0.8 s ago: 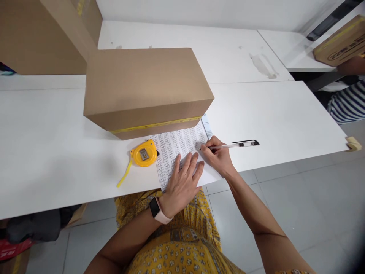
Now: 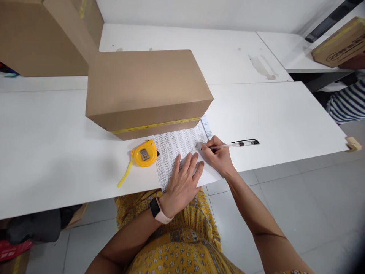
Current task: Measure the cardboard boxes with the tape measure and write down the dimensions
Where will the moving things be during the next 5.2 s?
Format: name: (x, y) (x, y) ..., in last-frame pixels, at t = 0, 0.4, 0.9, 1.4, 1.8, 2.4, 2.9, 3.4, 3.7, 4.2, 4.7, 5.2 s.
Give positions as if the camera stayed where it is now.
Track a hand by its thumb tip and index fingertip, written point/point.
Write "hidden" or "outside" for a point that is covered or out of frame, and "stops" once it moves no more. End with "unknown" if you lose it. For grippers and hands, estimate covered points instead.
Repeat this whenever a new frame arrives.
black and clear pen: (233, 144) (233, 144) (234, 144) (235, 143) (233, 143) (241, 145) (230, 151) (234, 161) stops
yellow tape measure: (145, 154) (145, 154) (145, 154) (145, 154) (145, 154) (145, 154) (147, 153) (170, 179) (147, 175) (5, 80) (52, 82) (48, 83)
left hand: (202, 185)/(202, 162) (202, 185)/(202, 162) (202, 185)/(202, 162) (201, 185)/(202, 162) (201, 185)/(202, 162) (201, 185)/(202, 162) (156, 159)/(150, 144) (176, 195)/(169, 158) (152, 193)/(146, 145) outside/(29, 68) (34, 62)/(63, 71) (25, 57)/(60, 72)
right hand: (203, 146)/(209, 151) (203, 145)/(209, 150) (203, 145)/(210, 150) (204, 144)/(211, 150) (205, 144)/(210, 149) (210, 140)/(215, 146) (238, 141)/(226, 132) (192, 166)/(180, 161) (177, 167)/(172, 158) (203, 68)/(211, 68) (188, 69)/(190, 80) (188, 70)/(198, 81)

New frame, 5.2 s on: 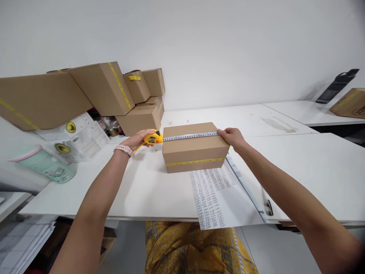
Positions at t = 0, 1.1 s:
yellow tape measure: (152, 139) (238, 209)
left hand: (157, 131)/(159, 134) (241, 200)/(237, 195)

